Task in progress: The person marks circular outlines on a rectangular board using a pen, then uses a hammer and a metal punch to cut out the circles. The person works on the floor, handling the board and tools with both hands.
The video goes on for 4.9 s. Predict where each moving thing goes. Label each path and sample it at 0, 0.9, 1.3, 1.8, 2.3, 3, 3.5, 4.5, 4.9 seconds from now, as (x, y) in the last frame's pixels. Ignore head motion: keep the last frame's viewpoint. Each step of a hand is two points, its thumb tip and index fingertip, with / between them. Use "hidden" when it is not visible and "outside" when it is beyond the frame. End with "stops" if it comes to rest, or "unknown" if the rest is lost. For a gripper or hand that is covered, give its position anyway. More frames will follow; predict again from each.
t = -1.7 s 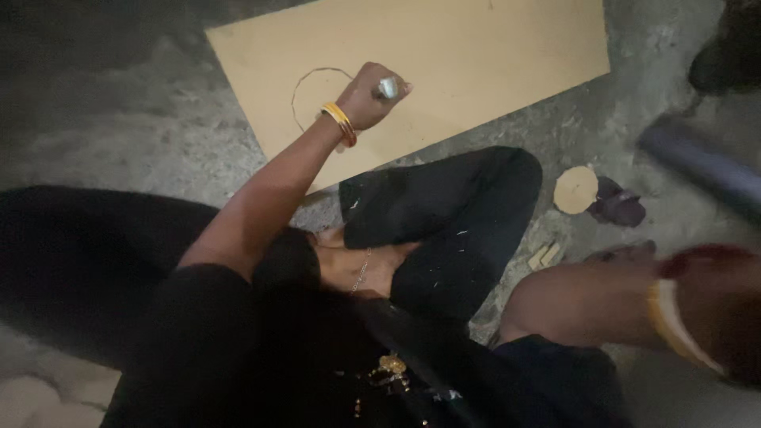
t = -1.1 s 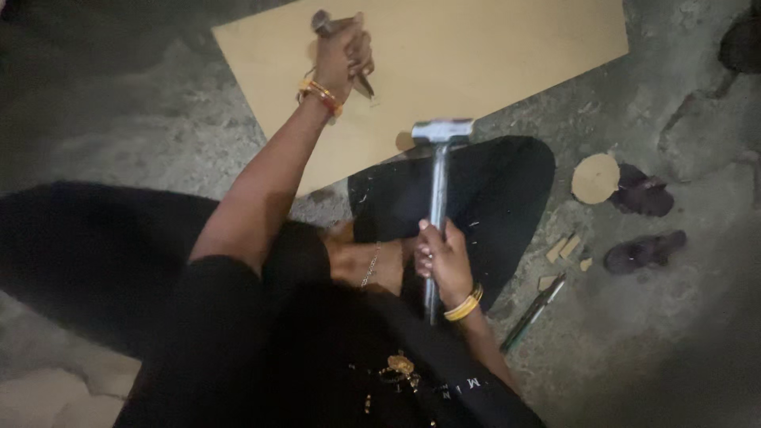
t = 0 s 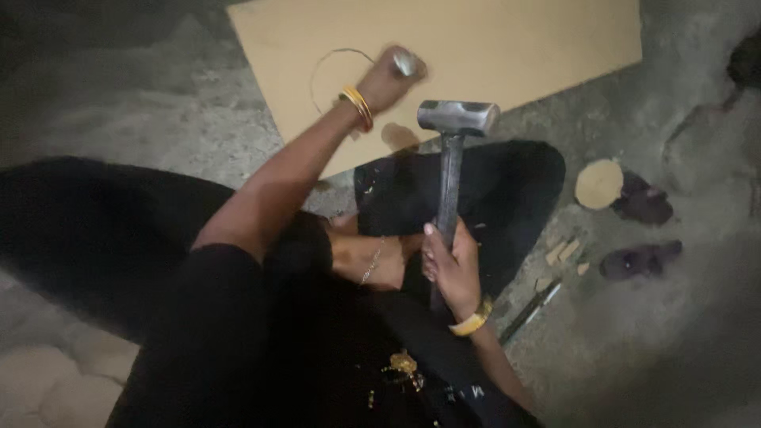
steel sledge hammer: (451, 178) (759, 214) (467, 179) (453, 192) (642, 246) (437, 188) (385, 206) (704, 160) (421, 171)
metal chisel punch: (403, 65) (407, 102) (394, 73) (363, 73) (397, 111) (300, 33) (286, 90) (345, 97) (343, 74)
left hand: (428, 66)/(411, 80) (426, 107)/(403, 114) (420, 84)/(411, 85) (391, 47)/(374, 69) (421, 106)/(400, 116) (312, 11)/(321, 23) (275, 37)/(277, 85) (366, 73)/(351, 104) (366, 54)/(352, 72)
right hand: (428, 228)/(431, 228) outside (442, 227)/(445, 234) (433, 232)/(436, 241) (713, 262)/outside (421, 228)/(428, 238) (382, 237)/(383, 244) outside (412, 238)/(416, 241)

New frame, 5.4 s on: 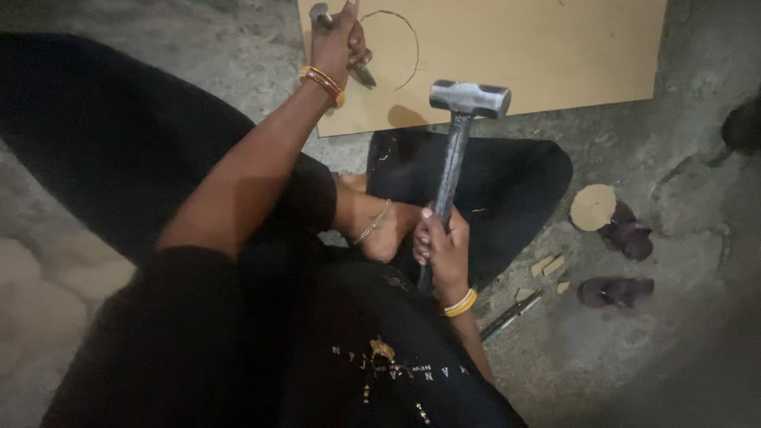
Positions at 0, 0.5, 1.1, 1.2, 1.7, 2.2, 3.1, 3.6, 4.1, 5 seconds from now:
steel sledge hammer: (454, 160) (669, 240) (434, 156) (456, 145) (517, 115) (455, 188) (377, 124) (377, 126) (377, 125) outside
metal chisel punch: (345, 49) (396, 85) (405, 88) (407, 84) (408, 94) (303, 36) outside (274, 14) (286, 13) (323, 23)
tan rectangular board: (482, 48) (482, 48) (482, 48) (482, 48) (482, 48) (478, 46) (423, 22) stops
left hand: outside/(351, 35) (420, 69)/(407, 95) (422, 76)/(424, 78) (424, 75)/(420, 85) (425, 72)/(406, 95) (324, 29)/(307, 22) outside (280, 19)/(286, 8) (291, 11)/(298, 4) (320, 31)/(329, 23)
right hand: (429, 211)/(429, 218) outside (419, 215)/(418, 214) (440, 215)/(438, 216) (445, 209)/(455, 206) (443, 214)/(437, 231) (370, 141)/(372, 158) (374, 149)/(372, 167) (374, 147)/(374, 164) (730, 63)/(732, 73)

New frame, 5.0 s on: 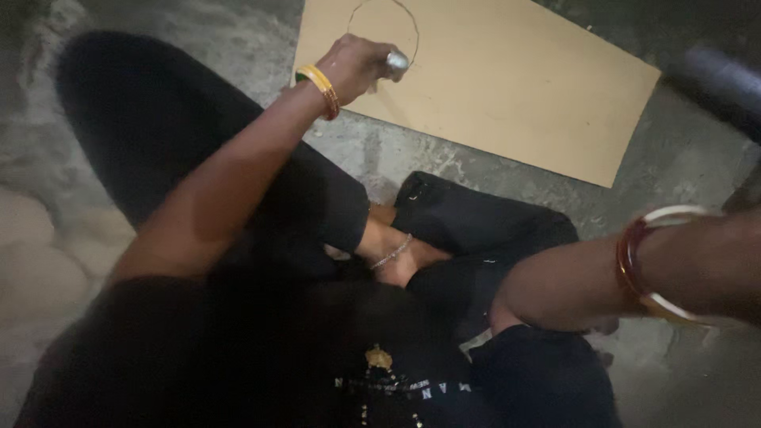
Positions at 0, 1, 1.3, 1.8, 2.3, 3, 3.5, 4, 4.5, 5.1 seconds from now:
steel sledge hammer: (719, 86) (427, 177) (456, 142) (465, 110) (455, 164) (444, 108) (403, 206) (403, 206) (401, 179) (432, 184)
metal chisel punch: (391, 64) (372, 49) (388, 53) (401, 65) outside outside outside (358, 13) (381, 37) (418, 55)
tan rectangular board: (470, 77) (470, 77) (470, 77) (470, 77) (459, 68) (466, 56) (469, 61) (472, 67) (476, 74) (476, 74)
tan round board disc: hidden hidden hidden hidden (385, 32) (385, 32) (240, 48) outside hidden hidden
left hand: (387, 70)/(397, 66) (376, 42)/(382, 38) (387, 60)/(394, 61) (385, 59)/(389, 43) outside outside unknown
right hand: outside (410, 198)/(417, 206) (433, 190)/(440, 191) (447, 182)/(464, 174) (433, 198)/(438, 204) (423, 159)/(428, 164) (403, 149)/(423, 150) (332, 113)/(335, 75) (396, 207)/(404, 192) (412, 191)/(415, 192)

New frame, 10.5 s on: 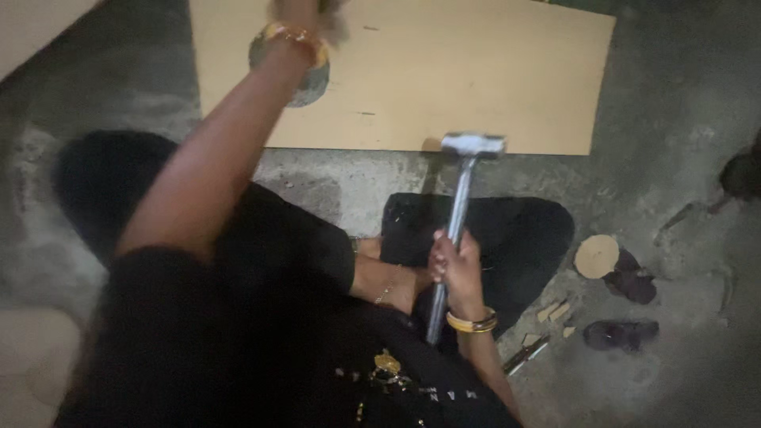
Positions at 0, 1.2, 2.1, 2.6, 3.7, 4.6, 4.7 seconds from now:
steel sledge hammer: (459, 212) (404, 194) (402, 196) (404, 192) (611, 190) (406, 197) (406, 196)
metal chisel punch: (326, 18) (320, 83) (323, 90) (349, 92) (384, 85) (328, 72) (327, 72)
left hand: (337, 17)/outside (333, 83)/(334, 78) (331, 95)/(333, 86) (361, 103)/(355, 93) (380, 93)/(373, 86) (337, 80)/(341, 71) (335, 84)/(340, 73)
right hand: (442, 233)/(443, 238) (390, 211)/(399, 217) (388, 217)/(394, 222) (398, 190)/(394, 198) (713, 204)/(730, 207) (390, 217)/(399, 212) (392, 216)/(397, 208)

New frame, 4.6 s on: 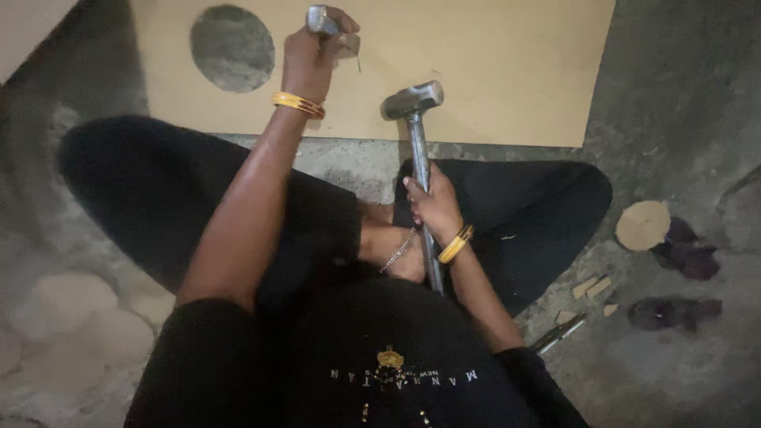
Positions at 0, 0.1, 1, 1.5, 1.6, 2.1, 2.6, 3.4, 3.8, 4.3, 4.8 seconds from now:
steel sledge hammer: (420, 160) (419, 160) outside (424, 151) (421, 156) (418, 157) (418, 156) outside (454, 135) (432, 152) outside
metal chisel punch: (333, 31) (332, 32) (381, 29) (330, 14) (327, 10) (325, 18) (329, 24) (387, 14) (343, 0) outside (401, 5)
left hand: (343, 40)/(345, 29) (341, 44)/(345, 31) (380, 44)/(375, 28) (339, 13)/(343, 8) (330, 9)/outside (330, 14)/(337, 10) (334, 22)/(340, 13) (386, 30)/(382, 5) (360, 8)/(364, 5) (359, 5)/outside (400, 12)/outside
right hand: (404, 181)/(413, 176) (405, 181)/(411, 172) outside (407, 175)/(418, 177) (403, 177)/(414, 177) (400, 181)/(411, 179) (401, 179)/(411, 179) outside (434, 166)/(445, 165) (412, 174)/(424, 174) outside

